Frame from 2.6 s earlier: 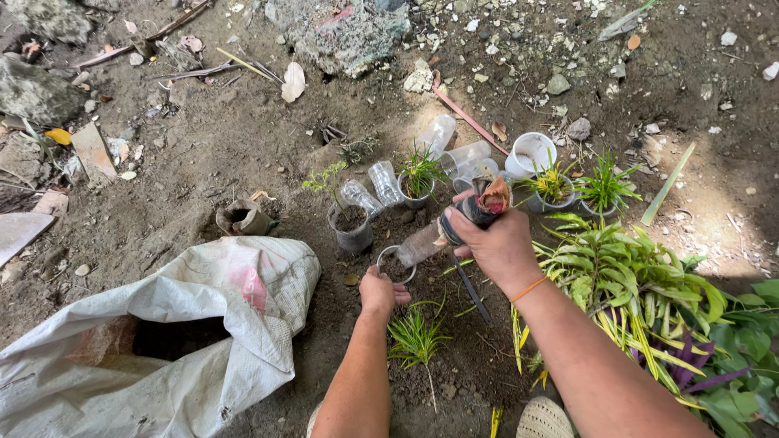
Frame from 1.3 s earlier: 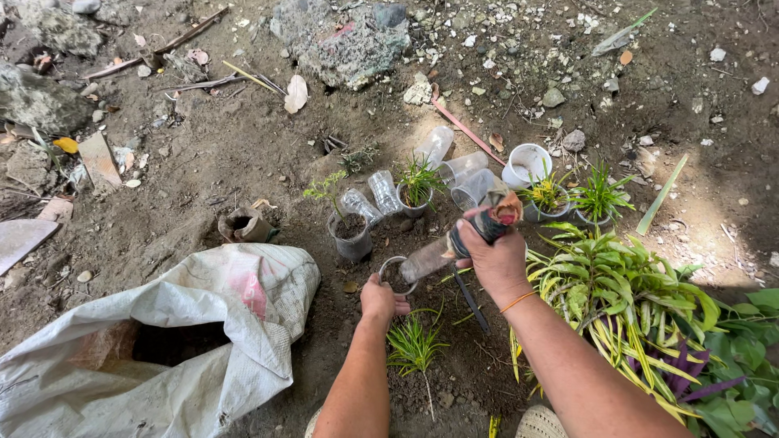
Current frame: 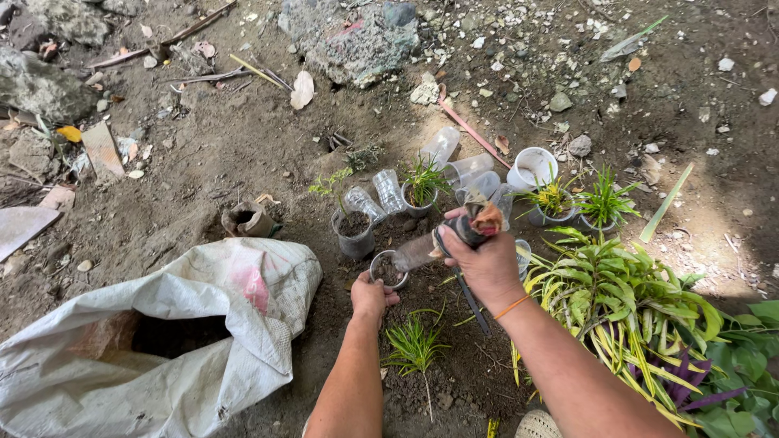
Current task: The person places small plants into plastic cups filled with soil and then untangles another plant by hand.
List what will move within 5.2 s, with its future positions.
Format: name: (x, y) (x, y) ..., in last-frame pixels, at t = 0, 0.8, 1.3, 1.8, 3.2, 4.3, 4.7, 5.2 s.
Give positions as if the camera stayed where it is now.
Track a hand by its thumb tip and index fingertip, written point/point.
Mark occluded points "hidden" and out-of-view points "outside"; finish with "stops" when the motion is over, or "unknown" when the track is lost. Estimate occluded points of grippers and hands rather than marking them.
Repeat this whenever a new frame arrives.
machete with black wrapped handle: (439, 242) (436, 237) (438, 246) (435, 246) (430, 259) (448, 241) (427, 259) (449, 238)
right hand: (440, 230)/(447, 217) (437, 232)/(441, 218) (438, 233)/(440, 226) (417, 259)/(420, 244) (411, 273)/(412, 256) (450, 226)/(455, 218) (409, 273)/(417, 255) (450, 232)/(454, 218)

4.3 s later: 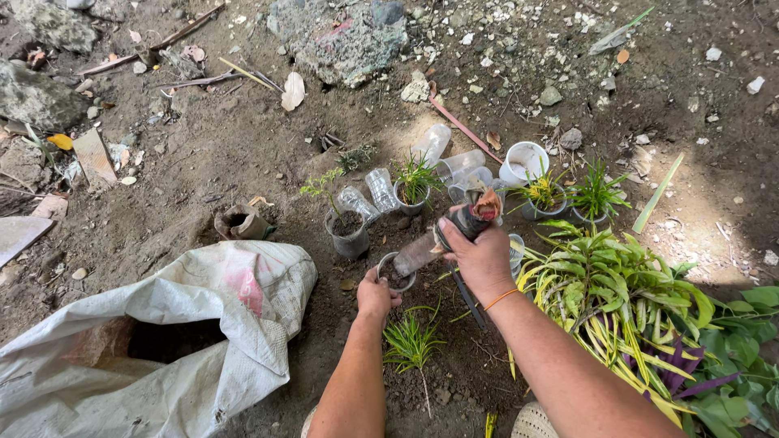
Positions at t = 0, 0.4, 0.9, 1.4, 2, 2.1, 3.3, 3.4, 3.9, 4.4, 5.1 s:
machete with black wrapped handle: (439, 238) (419, 257) (440, 235) (455, 233) (462, 277) stops
green spiky-leaved plant cutting: (413, 344) (413, 344) (413, 344) (413, 344) (413, 344) (400, 343) (432, 269) (429, 276) stops
left hand: (383, 280)/(380, 266) (387, 287)/(381, 268) (378, 282)/(375, 271) (373, 285)/(366, 273) (376, 286)/(369, 276) (375, 287)/(370, 275) (377, 285)/(372, 273) (375, 286)/(369, 272) (379, 287)/(365, 273) (382, 295)/(375, 272) (381, 296)/(374, 272)
right hand: (442, 223)/(447, 215) (402, 271)/(409, 253) (441, 229)/(445, 215) (476, 212)/(481, 205) (421, 343)/(425, 337) (411, 357)/(413, 349) (445, 313)/(431, 306) (428, 331)/(424, 307) (438, 363)/(429, 351) (408, 284)/(399, 272) (401, 276)/(397, 268)

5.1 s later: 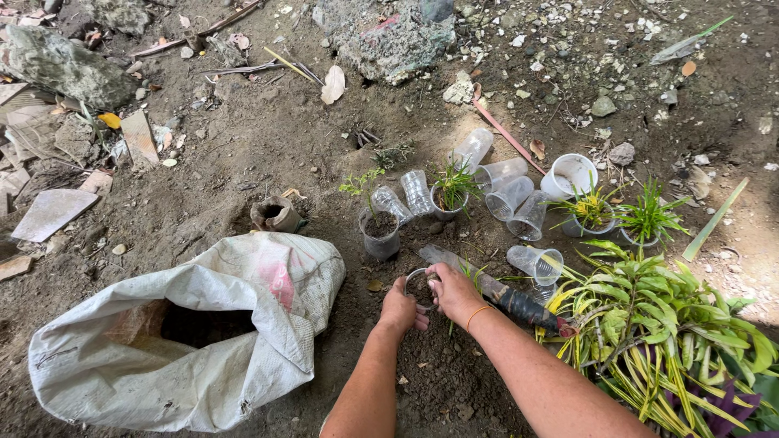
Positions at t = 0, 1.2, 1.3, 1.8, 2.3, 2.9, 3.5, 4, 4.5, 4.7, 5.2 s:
clear plastic cup with soil: (421, 288) (417, 288) (417, 288) (416, 288) (417, 289) (415, 288) (412, 289) (416, 295) (417, 311) (420, 318) (418, 318)
left hand: (408, 302)/(401, 276) (399, 297)/(392, 278) (399, 298)/(393, 279) (401, 295)/(395, 280) (403, 300)/(396, 282) (401, 300)/(392, 281) (405, 301)/(392, 284) (402, 303)/(395, 287) (407, 297)/(404, 303) (413, 307)/(412, 308) (414, 313)/(400, 304)
right hand: (430, 284)/(426, 275) (437, 420)/(410, 388) (460, 426)/(431, 400) (456, 357)/(452, 344) (425, 286)/(416, 272) (465, 385)/(468, 363) (418, 297)/(418, 286) (440, 280)/(439, 270) (424, 308)/(423, 293) (423, 308)/(424, 302) (416, 328)/(420, 300)

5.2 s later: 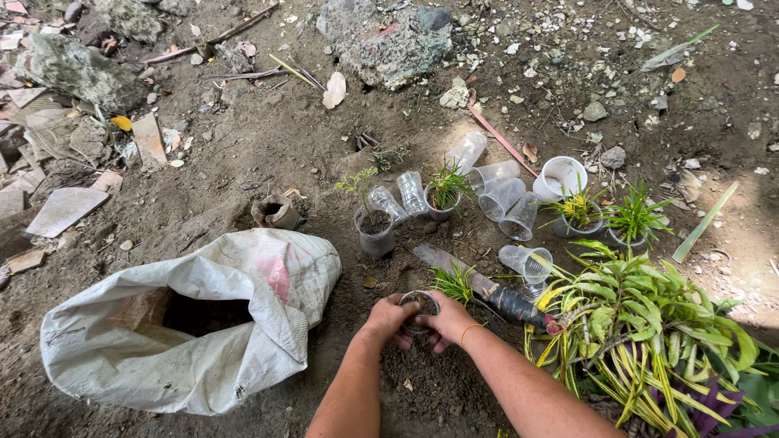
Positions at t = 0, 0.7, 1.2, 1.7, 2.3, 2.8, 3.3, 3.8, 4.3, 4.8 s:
clear plastic cup with soil: (419, 311) (419, 303) (422, 296) (424, 298) (427, 301) (422, 282) (420, 289) (422, 287) (418, 286) (419, 278)
green spiky-leaved plant cutting: (453, 285) (453, 285) (453, 285) (453, 285) (453, 285) (453, 285) (453, 285) (453, 285) (460, 287) (462, 234)
left hand: (414, 307)/(402, 299) (419, 303)/(415, 285) (412, 303)/(401, 284) (417, 297)/(408, 285) (417, 301)/(413, 294) (411, 290)/(404, 272) (408, 296)/(399, 278) (411, 295)/(403, 281) (404, 294)/(400, 278) (413, 286)/(397, 271)
right hand: (416, 321)/(421, 295) (427, 287)/(430, 286) (427, 299)/(434, 289) (435, 284)/(437, 293) (431, 297)/(438, 292) (435, 290)/(441, 293) (445, 298)/(447, 298) (508, 320)/(502, 314) (494, 327)/(495, 327) (471, 288)/(473, 290)

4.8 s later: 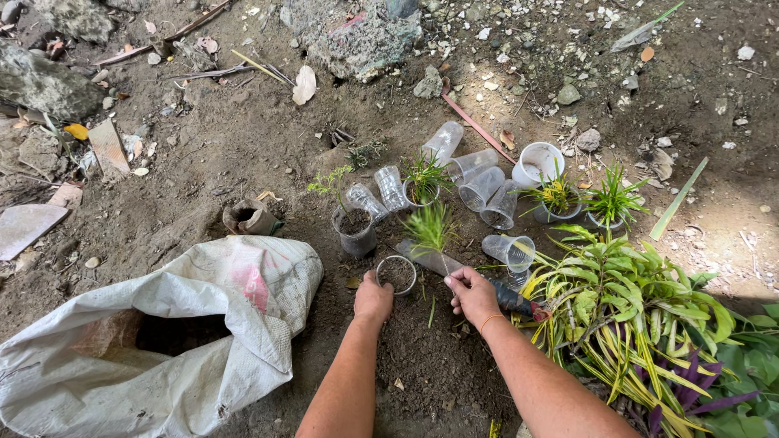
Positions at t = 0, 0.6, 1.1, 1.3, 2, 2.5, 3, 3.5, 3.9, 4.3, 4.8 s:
green spiky-leaved plant cutting: (431, 231) (417, 224) (389, 241) (377, 241) (354, 247) (352, 246) (353, 243) stops
thin dark metal scissors: (461, 302) (461, 302) (461, 302) (461, 302) (450, 316) (431, 271) (433, 269) (434, 272) (428, 271) stops
left hand: (388, 284)/(372, 270) (393, 284)/(374, 259) (408, 273)/(396, 268) (401, 269)/(398, 263) (390, 257)/(379, 253) (392, 256)/(389, 256) (393, 253)/(389, 252) (393, 251)/(389, 248) (394, 252)/(388, 252) stops
right hand: (447, 281)/(449, 284) (426, 287)/(428, 278) (424, 294)/(424, 288) (468, 302)/(468, 300) (460, 329)/(457, 320) (437, 300)/(439, 282) (438, 283)/(440, 286) (434, 282)/(436, 275) (433, 280)/(429, 279) (426, 281)/(432, 260) (423, 282)/(423, 265)

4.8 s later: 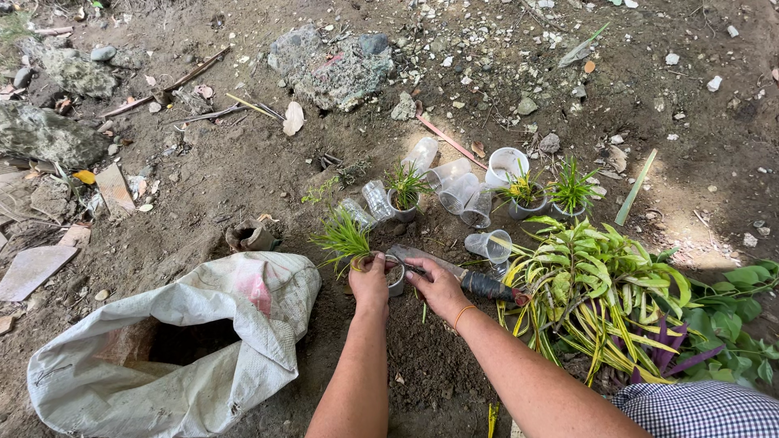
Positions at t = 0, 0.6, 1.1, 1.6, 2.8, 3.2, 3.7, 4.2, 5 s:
clear plastic cup with soil: (393, 277) (393, 277) (393, 277) hidden (386, 279) (387, 282) (385, 290) (387, 294) (391, 294)
green spiky-leaved plant cutting: (343, 241) (347, 239) (348, 241) (368, 241) (393, 239) (389, 248) (380, 261) (388, 274) (390, 271)
left hand: (380, 257)/(379, 256) (392, 255)/(383, 251) (396, 254)/(388, 252) (407, 259)/(395, 253) (377, 287)/(365, 280) (377, 287)/(370, 278) (379, 285)/(382, 280) stops
right hand: (407, 278)/(406, 264) (406, 273)/(403, 259) (408, 270)/(407, 259) (420, 261)/(418, 264) (390, 261)/(394, 255) (389, 263)/(392, 259) (386, 275)/(384, 263) (400, 271)/(394, 269) (395, 280)/(400, 278)

